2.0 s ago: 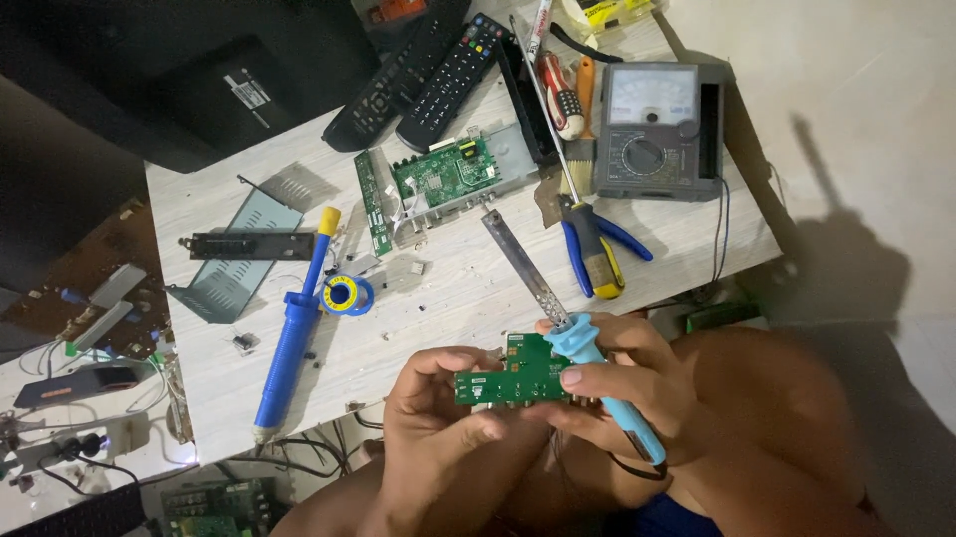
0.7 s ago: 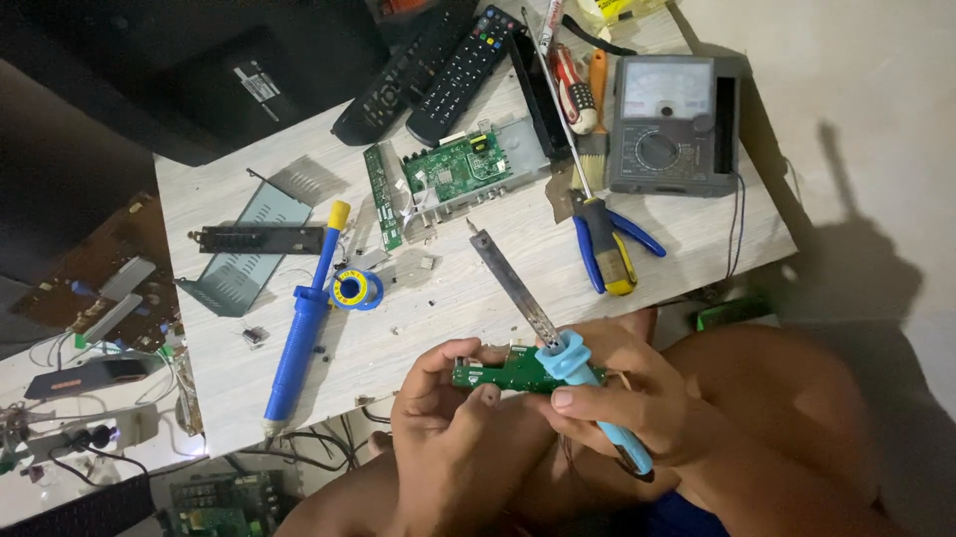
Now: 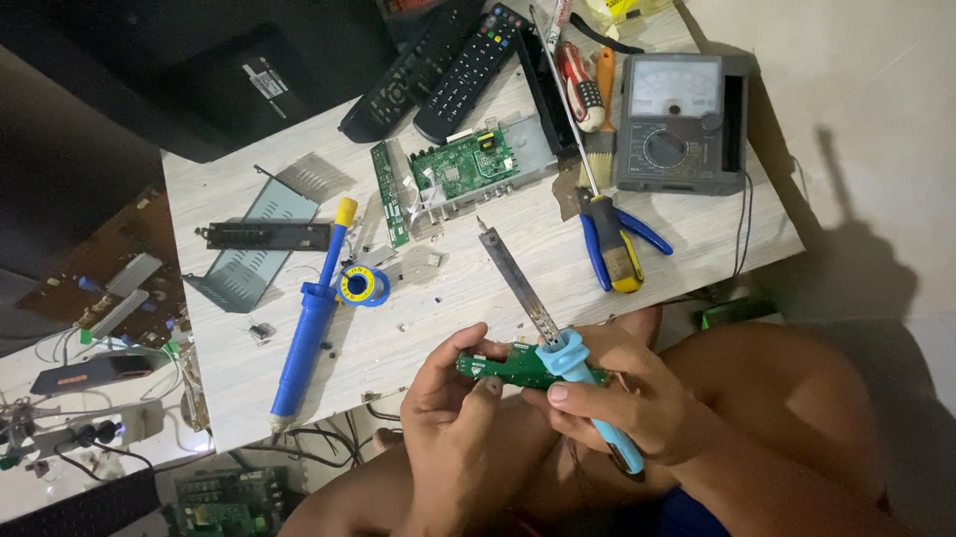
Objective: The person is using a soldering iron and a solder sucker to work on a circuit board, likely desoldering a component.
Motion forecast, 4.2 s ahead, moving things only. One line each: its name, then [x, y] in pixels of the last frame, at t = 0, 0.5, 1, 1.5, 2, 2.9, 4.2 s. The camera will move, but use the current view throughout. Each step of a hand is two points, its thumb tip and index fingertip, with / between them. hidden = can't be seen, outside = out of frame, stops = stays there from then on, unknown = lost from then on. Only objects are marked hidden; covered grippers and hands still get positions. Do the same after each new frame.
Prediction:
light blue soldering iron: [563, 355] [569, 352] [571, 352] [572, 353] [571, 348] [575, 337] [570, 338]
left hand: [495, 393]/[483, 332] [499, 391]/[484, 330] [502, 391]/[486, 335] [504, 389]/[487, 337] [500, 393]/[487, 333] [511, 392]/[487, 326] [516, 396]/[485, 319]
right hand: [545, 408]/[555, 394] [543, 405]/[567, 390] [546, 405]/[563, 394] [546, 397]/[563, 388] [544, 397]/[568, 381] [539, 396]/[572, 368] [537, 392]/[565, 373]

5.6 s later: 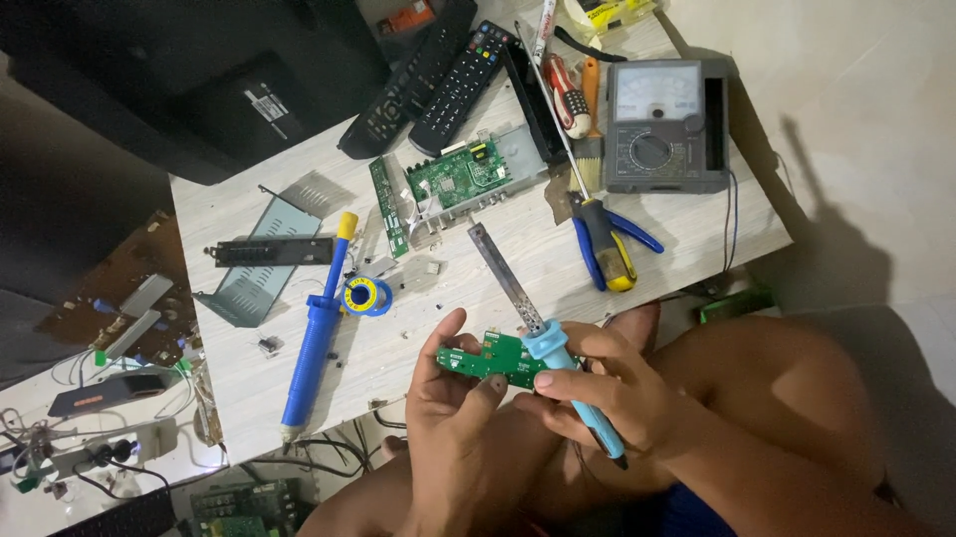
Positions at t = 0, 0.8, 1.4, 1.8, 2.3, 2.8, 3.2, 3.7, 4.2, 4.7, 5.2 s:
light blue soldering iron: [545, 342] [545, 337] [586, 314] [586, 315] [579, 321] [582, 311] [573, 315] [583, 279] [580, 280] [579, 278] [543, 303]
small green L-shaped circuit board: [503, 359] [504, 361] [532, 355] [532, 357] [531, 363] [534, 356] [528, 353] [526, 365] [492, 343] [493, 336] [517, 351]
left hand: [499, 389]/[463, 316] [500, 390]/[464, 322] [508, 397]/[477, 331] [516, 406]/[479, 340] [526, 404]/[481, 338] [512, 402]/[498, 354] [499, 388]/[494, 369] [551, 399]/[515, 363] [529, 386]/[505, 360] [527, 386]/[507, 358] [484, 369]/[487, 346]
right hand: [537, 407]/[546, 381] [533, 401]/[545, 375] [555, 383]/[593, 349] [555, 392]/[593, 354] [554, 395]/[589, 358] [560, 397]/[589, 348] [552, 394]/[578, 350] [564, 369]/[590, 307] [566, 359]/[599, 310] [572, 357]/[598, 303] [532, 399]/[550, 334]

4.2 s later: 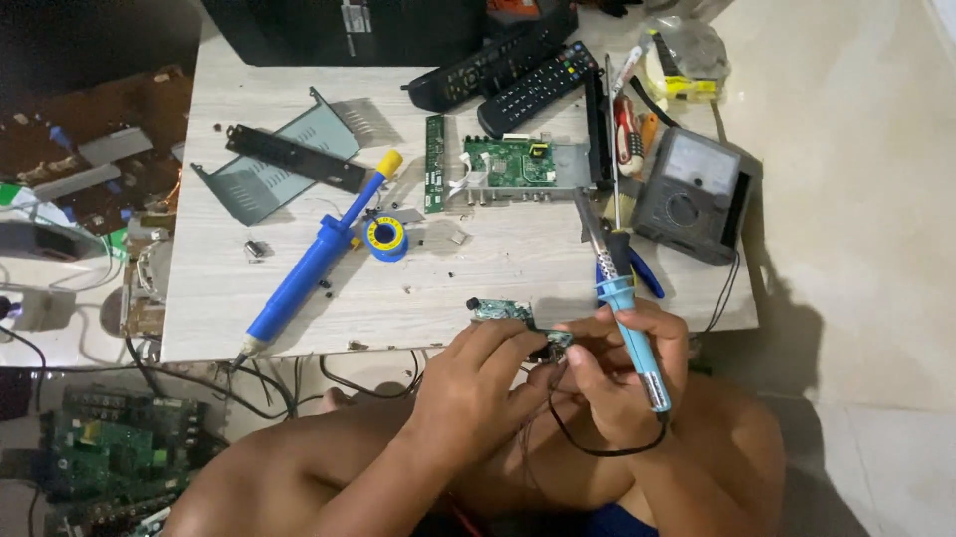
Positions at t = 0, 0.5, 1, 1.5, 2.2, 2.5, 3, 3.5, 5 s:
light blue soldering iron: [615, 291] [612, 290] [581, 299] [587, 313] [569, 326] [565, 331] [563, 335] [562, 334] [601, 316]
small green L-shaped circuit board: [518, 321] [521, 314] [543, 334] [538, 339] [531, 332] [531, 334] [530, 338] [528, 335] [555, 333]
left hand: [546, 368]/[538, 337] [546, 367]/[544, 334] [509, 341]/[513, 322] [499, 346]/[509, 322] [489, 336]/[490, 293] [491, 336]/[491, 297] [491, 333]/[491, 300] [498, 332]/[494, 300] [512, 335]/[512, 292]
right hand: [575, 358]/[627, 321] [578, 358]/[624, 315] [537, 383]/[582, 327] [532, 389]/[584, 348] [524, 374]/[566, 358] [527, 373]/[560, 361] [531, 370]/[554, 366] [529, 367]/[554, 362] [540, 378]/[598, 347]

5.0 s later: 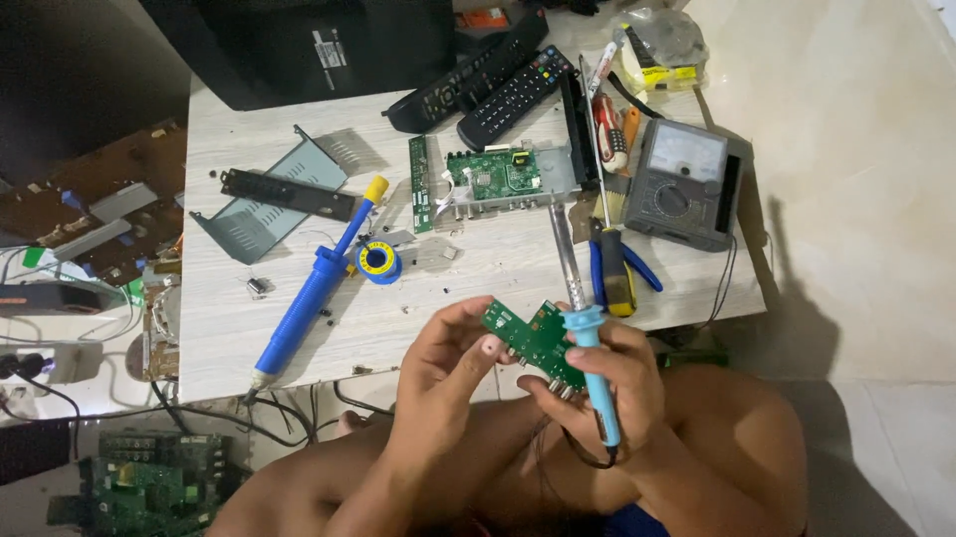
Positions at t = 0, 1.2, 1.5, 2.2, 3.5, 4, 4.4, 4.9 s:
light blue soldering iron: [583, 321] [594, 316] [588, 321] [594, 320] [608, 312] [622, 295] [612, 317] [598, 322]
small green L-shaped circuit board: [538, 342] [546, 341] [545, 342] [545, 340] [448, 281] stops
left hand: [494, 348]/[492, 305] [508, 352]/[521, 325] [511, 354]/[511, 336] [509, 355]/[523, 328] [433, 313]/[419, 295] [432, 326]/[415, 335] [460, 331]/[461, 292] [442, 319]/[454, 275]
right hand: [530, 388]/[580, 353] [536, 394]/[592, 351] [534, 391]/[588, 351] [536, 392]/[597, 355] [594, 383]/[599, 343] [663, 301]/[643, 291] [656, 321]/[638, 310] [638, 329]/[622, 313]

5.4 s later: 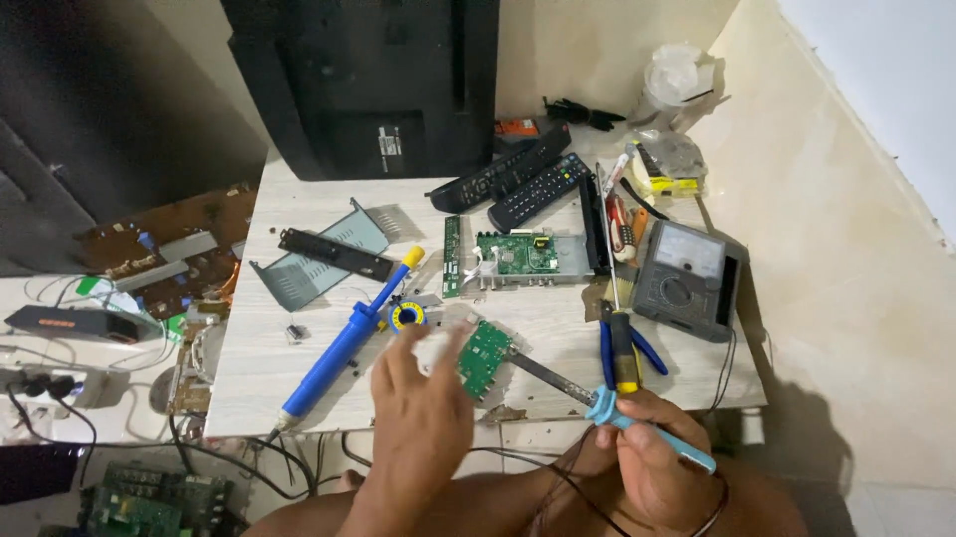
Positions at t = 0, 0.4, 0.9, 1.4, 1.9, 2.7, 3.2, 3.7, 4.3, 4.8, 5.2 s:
light blue soldering iron: [602, 406] [581, 412] [569, 428] [604, 405] [621, 401] [619, 392] [600, 405] [591, 409] [593, 412] [576, 407] [569, 403]
small green L-shaped circuit board: [482, 359] [482, 359] [482, 359] [482, 359] [482, 382] [511, 394] [465, 384] [460, 373] stops
left hand: [453, 387]/[460, 325] [440, 386]/[450, 333] [419, 382]/[437, 328] [441, 364]/[432, 376] [472, 392]/[471, 370] [512, 410]/[495, 357] [457, 393]/[453, 370] [448, 381]/[444, 353] [450, 374]/[443, 346] stops
right hand: [635, 435]/[624, 407] [601, 448]/[599, 421] [582, 464]/[573, 441] [625, 434]/[623, 410] [658, 428]/[643, 396] [557, 455]/[610, 423] [625, 450]/[628, 405] [615, 423]/[611, 404] [615, 425]/[608, 406] [601, 413]/[594, 397] [592, 412]/[584, 394]

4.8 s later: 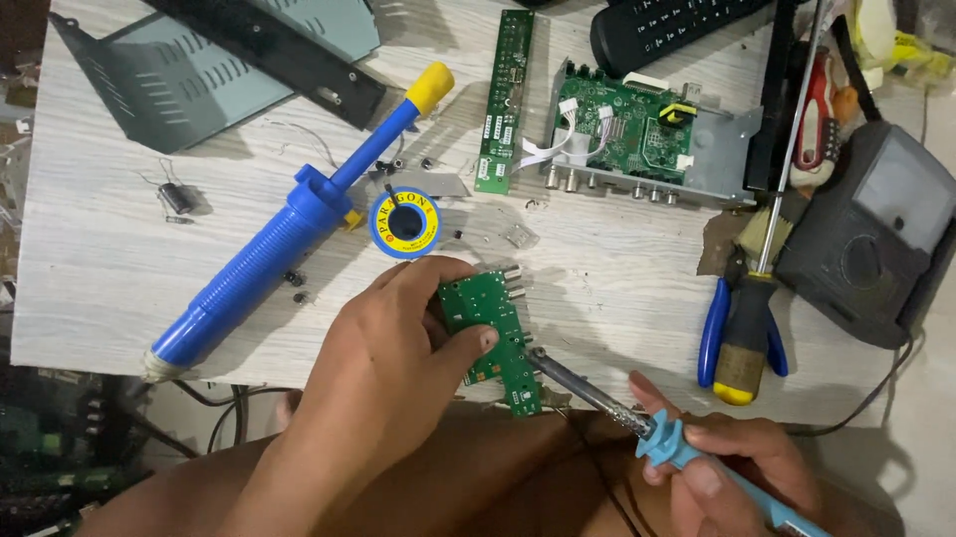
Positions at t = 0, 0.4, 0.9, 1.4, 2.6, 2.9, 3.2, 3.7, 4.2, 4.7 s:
light blue soldering iron: [662, 439] [656, 433] [654, 429] [654, 421] [663, 419] [664, 410] [679, 416] [711, 428] [652, 441] [643, 421]
small green L-shaped circuit board: [491, 331] [485, 332] [484, 333] [484, 334] [483, 334] [484, 336] [485, 336] [495, 327] [488, 316] [492, 303]
left hand: [473, 344]/[465, 283] [470, 345]/[466, 285] [468, 344]/[464, 286] [469, 345]/[465, 288] [467, 341]/[463, 281] [467, 343]/[466, 281] [470, 335]/[466, 248] [527, 387]/[463, 272] [471, 367]/[464, 278] [474, 363]/[465, 270]
right hand: [702, 461]/[705, 442] [690, 458]/[694, 439] [691, 453]/[689, 432] [692, 442]/[684, 423] [703, 441]/[699, 425] [704, 436]/[697, 418] [715, 437]/[709, 414] [752, 463]/[745, 441] [687, 471]/[693, 456] [684, 443]/[683, 433]

